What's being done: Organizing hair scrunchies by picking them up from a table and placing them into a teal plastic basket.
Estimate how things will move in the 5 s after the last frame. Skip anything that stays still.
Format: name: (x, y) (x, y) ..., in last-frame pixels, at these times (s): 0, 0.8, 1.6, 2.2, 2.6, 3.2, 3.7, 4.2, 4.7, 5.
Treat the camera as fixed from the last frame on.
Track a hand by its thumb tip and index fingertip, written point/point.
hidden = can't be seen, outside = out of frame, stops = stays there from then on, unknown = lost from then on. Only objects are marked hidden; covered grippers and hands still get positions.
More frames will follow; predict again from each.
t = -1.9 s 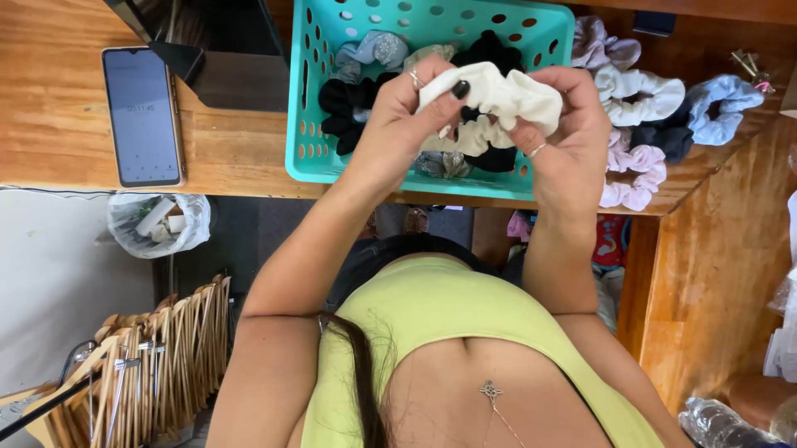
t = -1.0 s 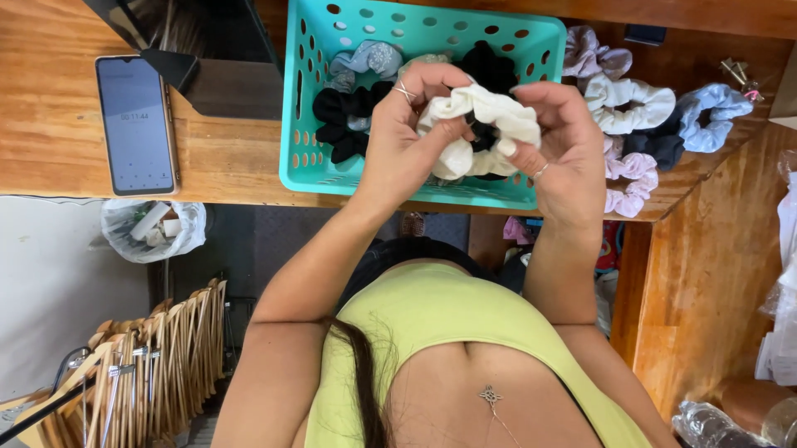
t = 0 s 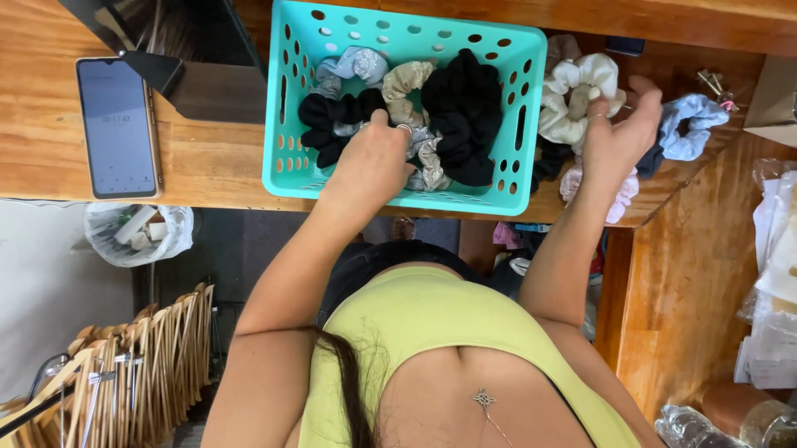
white scrunchie: (582, 97) (556, 76) stops
grey patterned scrunchie: (413, 147) (450, 129) (434, 143) (614, 120) (587, 109) (548, 115) stops
black fabric scrunchie: (466, 143) (466, 143) (466, 143) (466, 143) (445, 140) (452, 142) (434, 139) (592, 141) (705, 107) (639, 102)
large black scrunchie: (334, 122) (334, 122) (334, 122) (334, 122) (334, 122) (334, 122) (334, 122) (334, 122) (353, 127) (364, 102)
left hand: (410, 172)/(396, 155) (423, 117)/(405, 71) (432, 143)/(417, 47) (353, 119)/(356, 78) (424, 115)/(415, 125) (440, 148)/(422, 136) (397, 113)/(380, 106) (356, 131)/(362, 91) (317, 121)/(325, 118) (342, 123)/(342, 101)
right hand: (604, 105)/(630, 82) (476, 138)/(480, 119) (476, 153)/(520, 62) (648, 107)/(666, 107) (628, 96)/(649, 81) (480, 145)/(509, 65) (531, 118)/(536, 96) (635, 142)/(669, 133) (727, 105)/(746, 88) (641, 101)/(653, 90)

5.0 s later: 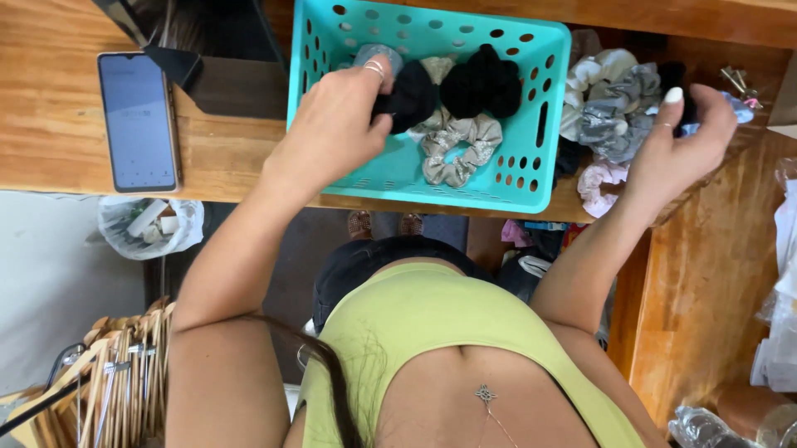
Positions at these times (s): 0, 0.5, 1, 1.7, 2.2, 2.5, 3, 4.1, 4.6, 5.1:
large black scrunchie: (406, 97) (458, 122) (519, 113) (627, 136) (676, 95) (686, 94) (686, 94) hidden hidden hidden
black velvet scrunchie: (481, 85) (481, 85) (481, 85) (481, 85) (481, 85) (486, 81) (501, 124) (600, 117) (666, 75) (634, 92)
cream patterned scrunchie: (436, 85) (436, 85) (436, 85) (436, 85) (436, 85) (436, 85) (436, 85) (436, 85) (460, 86) (464, 114)
left hand: (375, 118)/(376, 96) (422, 109)/(409, 80) (479, 172)/(452, 100) (453, 156)/(483, 108) (417, 107)/(417, 106) (453, 83)/(466, 58) (491, 96)/(505, 74) (469, 154)/(493, 59) (417, 112)/(424, 100) (468, 88)/(453, 100)
right hand: (680, 99)/(694, 88) (503, 134)/(526, 99) (537, 125)/(553, 77) (651, 153)/(701, 134) (640, 114)/(660, 89) (644, 98)/(652, 89) (496, 133)/(501, 109) (625, 136)/(688, 98) (635, 103)/(645, 68) (536, 170)/(614, 62)

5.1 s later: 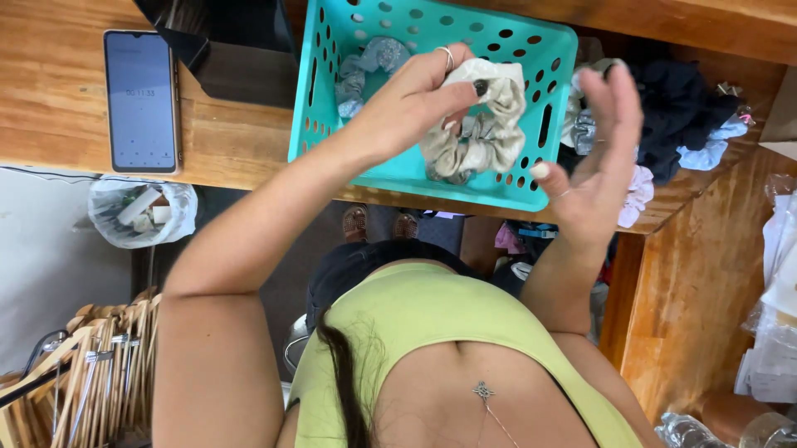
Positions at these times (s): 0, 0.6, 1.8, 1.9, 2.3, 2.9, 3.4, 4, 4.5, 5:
cream patterned scrunchie: (479, 112) (495, 145) hidden hidden (694, 145) (688, 156) stops
light blue scrunchie: (370, 71) (370, 71) (388, 82) (387, 81) (387, 80) (467, 129) (492, 129) (464, 132) (655, 118) (663, 102)
left hand: (477, 92)/(461, 102) (494, 144)/(496, 118) (377, 116)/(370, 96) (352, 97)/(369, 93) (362, 124)/(364, 108) (454, 134)/(449, 127) (455, 109)/(446, 59) (450, 144)/(469, 89) (445, 146)/(451, 82) (444, 161)/(427, 126)
right hand: (540, 173)/(618, 73) (520, 148)/(538, 124) unknown

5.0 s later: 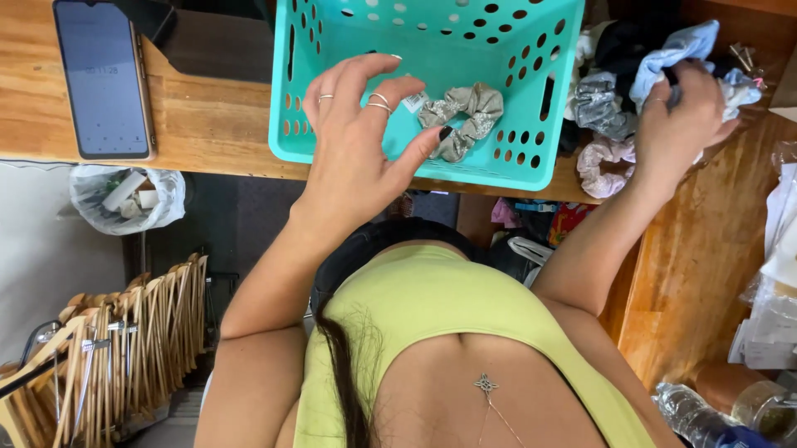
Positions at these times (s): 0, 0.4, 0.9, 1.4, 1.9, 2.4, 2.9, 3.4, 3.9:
light blue scrunchie: (675, 60) (676, 84) stops
beige floral scrunchie: (461, 121) (451, 122) (443, 117) (453, 108) (455, 113) (480, 91) (509, 110) (675, 120) (702, 136)
left hand: (440, 131)/(419, 91) (431, 136)/(412, 101) (443, 150)/(423, 88) (477, 123)/(463, 93) (411, 60)/(400, 90) (442, 117)/(430, 31) (465, 135)/(476, 75) (484, 165)/(500, 118) (478, 169)/(489, 152)
right hand: (665, 87)/(670, 65) (501, 140)/(469, 136) (493, 119)/(486, 133) (475, 165)/(497, 46) (532, 114)/(537, 94) (537, 98)/(541, 65) (546, 116)/(561, 93) (721, 134)/(752, 131) (684, 161)/(688, 147)

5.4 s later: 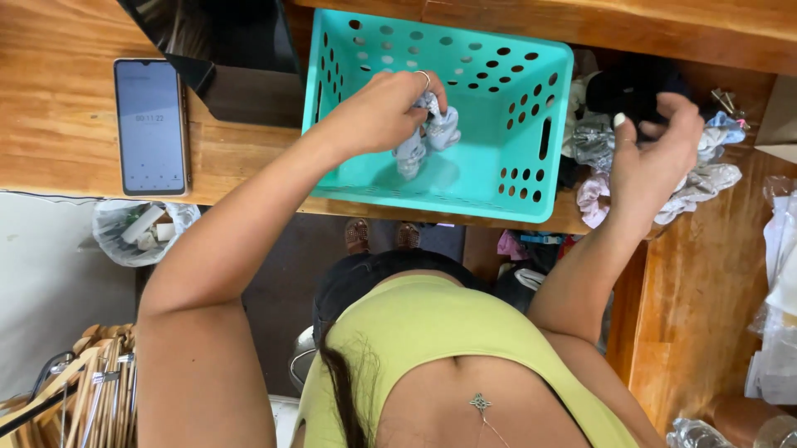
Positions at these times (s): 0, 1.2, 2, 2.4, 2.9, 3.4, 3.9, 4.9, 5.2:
white scrunchie: (579, 95) (579, 95) (579, 95) (579, 95) (579, 95) (597, 110) (599, 107) (511, 151) (470, 178)
grey patterned scrunchie: (590, 141) hidden (596, 127) (601, 128) (502, 163) (396, 140) (350, 149) stops
black velvet scrunchie: (633, 92) (501, 145) (453, 118) (462, 120) stops
light blue scrunchie: (426, 131) (377, 97) stops
left hand: (411, 108)/(438, 116) (463, 134)/(451, 97) (416, 106)/(441, 69) (475, 152)/(473, 74) (450, 150)/(460, 99) (350, 142)/(366, 153) (419, 144)/(412, 117) (474, 123)/(484, 115) (427, 159)/(433, 167)
right hand: (626, 123)/(659, 100) (555, 148)/(567, 134) (587, 139)/(604, 133) (618, 146)/(651, 131) (565, 176)/(574, 155) (564, 152)/(584, 133) (567, 138)/(582, 128) (603, 142)/(611, 137) (608, 161)/(615, 158)

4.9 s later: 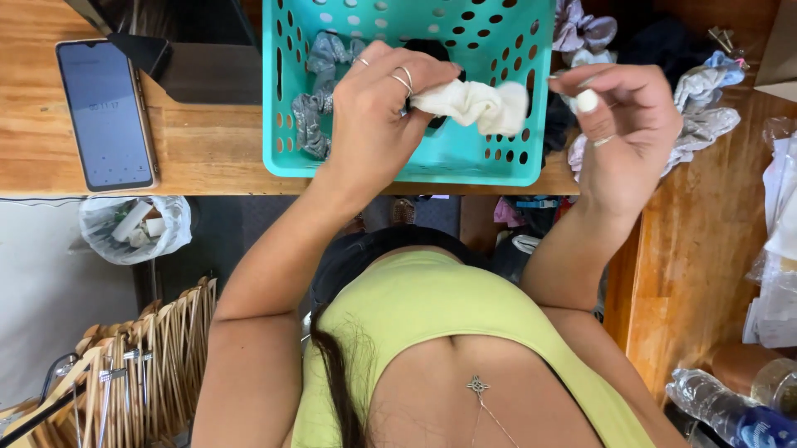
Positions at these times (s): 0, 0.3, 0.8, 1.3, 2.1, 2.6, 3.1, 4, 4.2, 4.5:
white scrunchie: (473, 105) (442, 142) (407, 146) (407, 146) (407, 146) (407, 146) (407, 146) (407, 146) (407, 146) hidden
large black scrunchie: (654, 50) (654, 50) (654, 50) (654, 50) (654, 50) (677, 74) (491, 117) (363, 50) (350, 53) (350, 53)
black satin scrunchie: (558, 124) (558, 124) (574, 122) (494, 121) (462, 141) stops
off-white scrunchie: (590, 59) (590, 59) (590, 59) (590, 59) (590, 59) (590, 59) (590, 59) (574, 83) (579, 76) (621, 38)
left hand: (444, 81)/(452, 71) (402, 128)/(410, 136) (365, 110)/(423, 82) (452, 119)/(473, 95) (437, 111)/(435, 105) (416, 107)/(417, 103) (441, 134)/(442, 60) (369, 89)/(356, 42) (405, 124)/(397, 78) (465, 146)/(461, 57)
right hand: (584, 91)/(592, 84) (595, 114)/(601, 110) (585, 127)/(587, 111) (554, 121)/(564, 104) (649, 75)/(651, 57) (722, 70)/(736, 71) (572, 99)/(589, 92) (582, 87)/(596, 78) (581, 95)/(590, 80) (648, 65)/(652, 52)

